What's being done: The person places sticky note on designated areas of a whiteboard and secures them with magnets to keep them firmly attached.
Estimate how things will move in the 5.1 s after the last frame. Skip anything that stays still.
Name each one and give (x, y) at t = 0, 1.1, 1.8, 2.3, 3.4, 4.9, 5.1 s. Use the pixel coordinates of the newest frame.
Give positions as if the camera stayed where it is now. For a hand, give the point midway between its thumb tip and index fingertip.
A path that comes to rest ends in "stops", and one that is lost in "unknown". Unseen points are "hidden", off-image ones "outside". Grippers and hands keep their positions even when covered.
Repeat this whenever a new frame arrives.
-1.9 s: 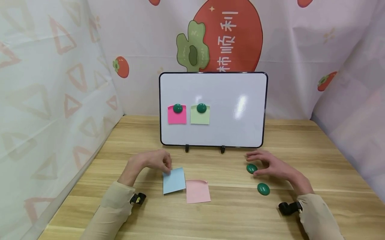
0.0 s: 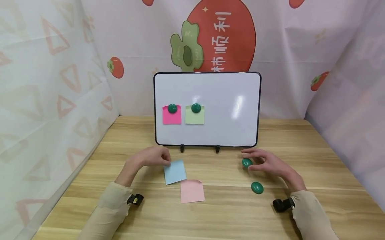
light blue sticky note: (174, 172) (198, 132) (213, 117) (218, 116) (215, 117) stops
round green magnet: (247, 163) (256, 153) (254, 154) (250, 147) (223, 112) (217, 106) (217, 107)
left hand: (169, 166) (192, 126) (208, 109) (214, 106) stops
right hand: (246, 164) (256, 156) (254, 156) (250, 149) (222, 113) (216, 106) (216, 106)

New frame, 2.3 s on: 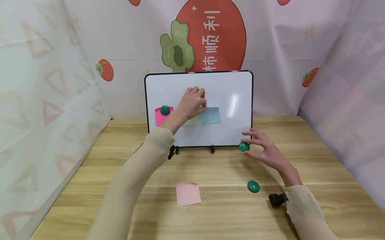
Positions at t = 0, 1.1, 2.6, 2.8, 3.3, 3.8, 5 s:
round green magnet: (244, 146) (216, 112) (210, 106) stops
left hand: (206, 107) (207, 108) (205, 108) (205, 108) (206, 108) (202, 116) (183, 147)
right hand: (244, 149) (215, 113) (209, 106) (209, 106) (211, 106) (220, 113) (230, 139)

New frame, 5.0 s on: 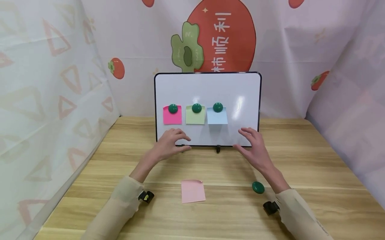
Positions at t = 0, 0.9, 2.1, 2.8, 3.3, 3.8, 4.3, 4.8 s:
left hand: (190, 146) (189, 169) (183, 185) (183, 180) stops
right hand: (237, 139) (235, 153) (252, 175) (255, 182) (257, 187) stops

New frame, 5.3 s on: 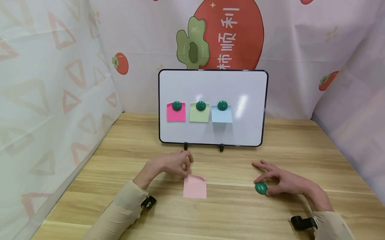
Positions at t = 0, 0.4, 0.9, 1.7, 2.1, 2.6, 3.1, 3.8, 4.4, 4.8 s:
pale pink sticky note: (195, 187) (195, 187) (201, 178) (216, 160) (228, 150) (237, 138) (244, 122) (246, 115) stops
round green magnet: (262, 188) (261, 186) (260, 184) (258, 183) (259, 183) (259, 183) (260, 183) (257, 175) (256, 144) (254, 120)
left hand: (186, 177) (186, 178) (191, 170) (206, 150) (218, 141) (227, 129) (236, 113) (238, 105) stops
right hand: (262, 189) (261, 188) (261, 185) (258, 184) (258, 185) (258, 185) (259, 184) (256, 175) (257, 146) (255, 122)

